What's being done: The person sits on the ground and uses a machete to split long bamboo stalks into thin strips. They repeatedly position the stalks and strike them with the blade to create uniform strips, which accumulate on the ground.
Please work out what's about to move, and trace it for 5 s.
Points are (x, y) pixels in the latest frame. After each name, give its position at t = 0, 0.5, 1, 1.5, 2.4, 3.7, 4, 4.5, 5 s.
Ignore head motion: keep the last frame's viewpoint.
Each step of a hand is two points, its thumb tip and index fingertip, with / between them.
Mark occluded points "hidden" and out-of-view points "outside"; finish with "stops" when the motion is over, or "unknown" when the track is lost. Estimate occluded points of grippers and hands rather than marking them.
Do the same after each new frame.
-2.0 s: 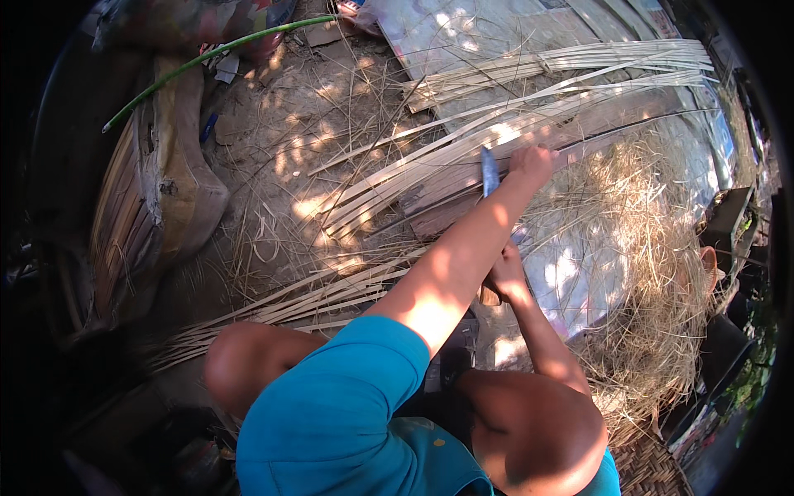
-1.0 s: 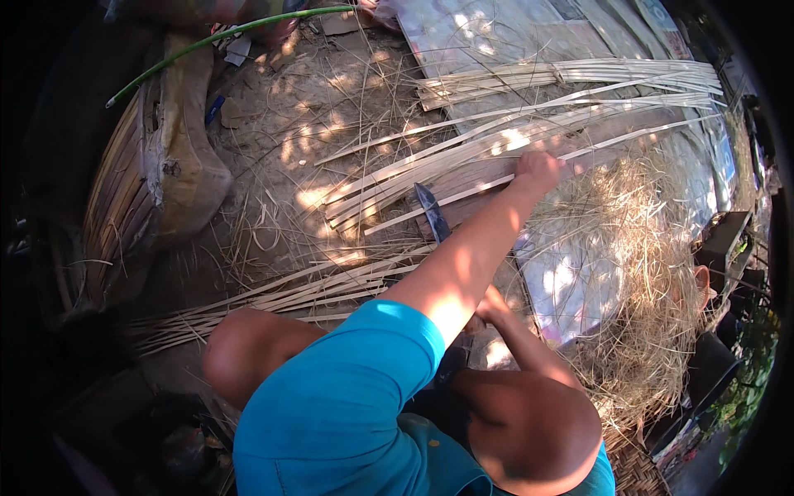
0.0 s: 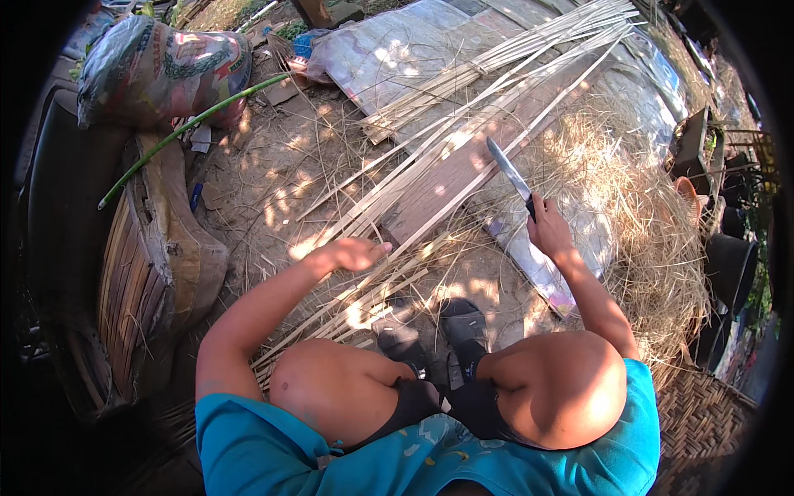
machete: (515, 179) (427, 238) (552, 162) (488, 183) (456, 194) (463, 198) (484, 169) (461, 200) (558, 150)
thin bamboo strip: (515, 145) (507, 143) (492, 151) (485, 154) (474, 161) (475, 167) (461, 176) (455, 182) (448, 183)
left hand: (392, 238)/(376, 251) (373, 262)/(369, 270) (359, 268)/(355, 273) (372, 267)/(368, 282) (337, 293)/(331, 306) (343, 290)/(337, 293) (321, 298)/(315, 304) (316, 302)/(312, 311) (305, 321)/(301, 327)
right hand: (530, 220)/(535, 198) (476, 224)/(483, 211) (548, 186)/(552, 187) (495, 220)/(500, 214) (477, 229)/(481, 223) (485, 224)/(491, 215) (514, 187)/(521, 182) (487, 228)/(492, 217) (554, 177)/(559, 180)

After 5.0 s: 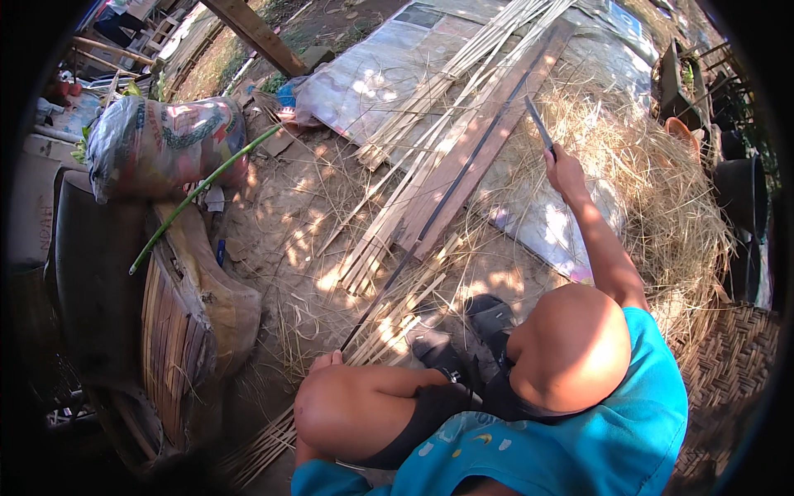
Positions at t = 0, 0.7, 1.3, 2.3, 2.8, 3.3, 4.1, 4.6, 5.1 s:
machete: (542, 129) (416, 274) (466, 190) (431, 254) (464, 193) (480, 172) (453, 200) (458, 202) (447, 216)
thin bamboo strip: (452, 188) (447, 188) (476, 168) (454, 189) (444, 199) (447, 195) (442, 214) (424, 224) (421, 235)
left hand: (345, 344)/(343, 351) (354, 322)/(359, 339) (382, 290)/(382, 307) (391, 278)/(387, 290) (381, 301)/(375, 308) (383, 297)/(381, 304) (393, 291)/(395, 306) (383, 297)/(382, 305) (388, 289)/(389, 294)
right hand: (545, 155)/(552, 157) (456, 251)/(456, 239) (483, 224)/(485, 212) (470, 241)/(472, 230) (484, 222)/(485, 211) (492, 205)/(497, 196) (480, 222)/(482, 212) (483, 228)/(484, 216) (475, 239)/(473, 226)

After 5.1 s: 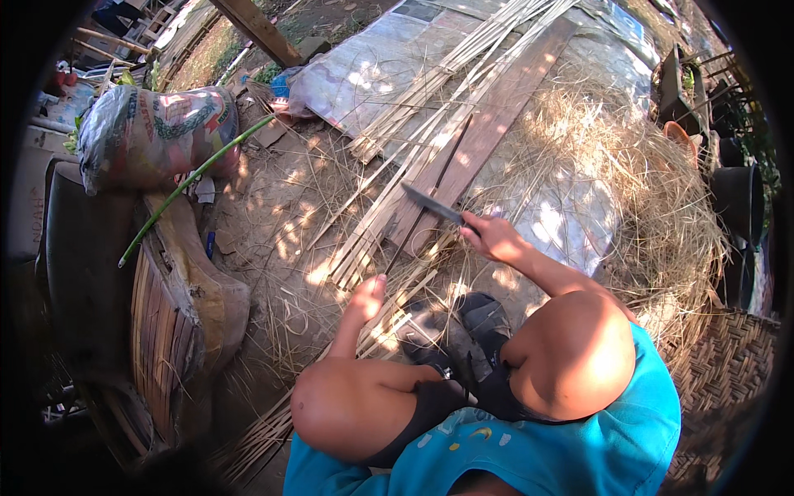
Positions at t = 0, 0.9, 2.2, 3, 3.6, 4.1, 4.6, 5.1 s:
machete: (440, 210) (480, 173) (474, 210) (389, 262) (453, 174) (446, 180) (412, 267) (400, 278)
thin bamboo strip: (413, 228) (410, 238) (457, 74) hidden hidden hidden hidden hidden
thin bamboo strip: hidden hidden hidden (479, 124) (482, 130) (478, 138) (478, 140) (471, 136)
left hand: (379, 283)/(379, 288) (376, 283)/(374, 286) (399, 159)/(396, 157) (467, 132)/(464, 142) (491, 133)/(487, 143) (485, 132)/(484, 138) (490, 130)/(486, 142) (480, 136)/(473, 145)
right hand: (468, 234)/(467, 220) (485, 207)/(489, 193) (490, 236)/(493, 223) (448, 290)/(442, 278) (468, 240)/(467, 233) (456, 261)/(451, 251) (443, 288)/(445, 265) (437, 295)/(432, 277)

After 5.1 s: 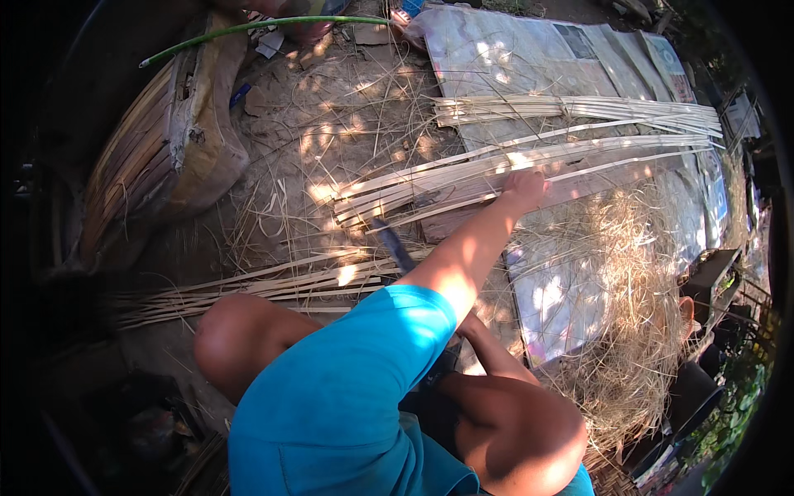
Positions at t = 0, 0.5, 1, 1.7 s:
machete: (399, 250) (488, 235) (496, 236) (553, 233)
thin bamboo strip: (546, 180) (531, 192) (540, 191) (558, 195)
left hand: (552, 185)/(539, 186) (386, 166)/(379, 158) (387, 232)/(387, 237) (389, 241)/(385, 252)
right hand: (422, 290)/(427, 269) (480, 259)/(479, 262) (487, 266)/(495, 263) (530, 266)/(544, 252)

